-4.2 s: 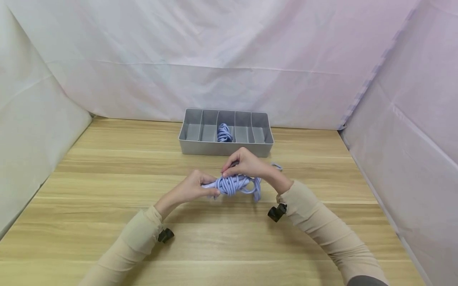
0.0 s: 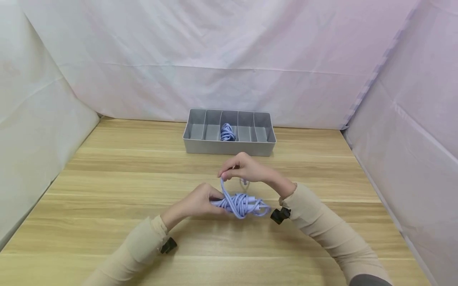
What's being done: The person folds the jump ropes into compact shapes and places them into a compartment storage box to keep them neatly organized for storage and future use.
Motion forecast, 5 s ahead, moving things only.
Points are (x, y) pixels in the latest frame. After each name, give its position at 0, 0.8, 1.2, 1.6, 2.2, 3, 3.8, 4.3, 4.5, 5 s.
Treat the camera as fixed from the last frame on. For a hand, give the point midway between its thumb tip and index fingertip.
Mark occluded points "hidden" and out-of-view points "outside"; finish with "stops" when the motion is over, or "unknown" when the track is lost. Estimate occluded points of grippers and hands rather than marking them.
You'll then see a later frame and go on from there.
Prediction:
light blue jump rope: (239, 205) (229, 169) (216, 156) (209, 152) (218, 164) (231, 203) (223, 171) (216, 162) (218, 165) (220, 172)
left hand: (227, 212) (220, 181) (209, 168) (203, 163) (211, 177) (218, 212) (214, 184) (210, 177) (211, 179) (211, 183)

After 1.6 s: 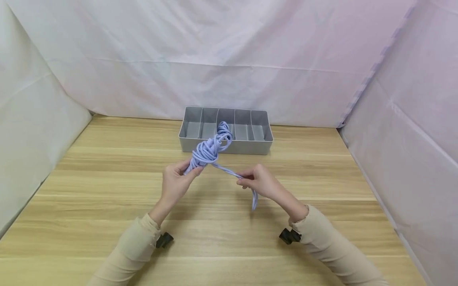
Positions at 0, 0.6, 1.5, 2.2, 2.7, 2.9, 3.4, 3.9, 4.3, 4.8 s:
light blue jump rope: (206, 152) (215, 164) (229, 205) (220, 172) (213, 163) (216, 166) (217, 173) stops
left hand: (199, 164) (208, 177) (216, 214) (211, 185) (207, 178) (208, 180) (208, 184) stops
right hand: (237, 181) (246, 180) (233, 189) (231, 160) (232, 160) (232, 158) (231, 166) stops

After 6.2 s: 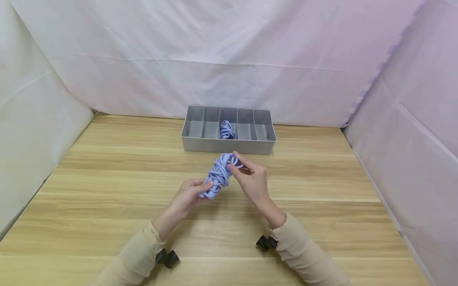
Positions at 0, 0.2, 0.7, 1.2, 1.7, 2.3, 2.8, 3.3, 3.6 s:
light blue jump rope: (220, 172) (221, 169) (223, 165) (224, 164) (225, 162) (221, 160) (222, 153) (230, 155) (232, 149)
left hand: (216, 185) (215, 183) (218, 178) (219, 178) (220, 176) (218, 173) (218, 166) (228, 167) (226, 160)
right hand: (233, 160) (232, 155) (235, 148) (238, 148) (236, 148) (230, 151) (228, 151) (229, 163) (232, 158)

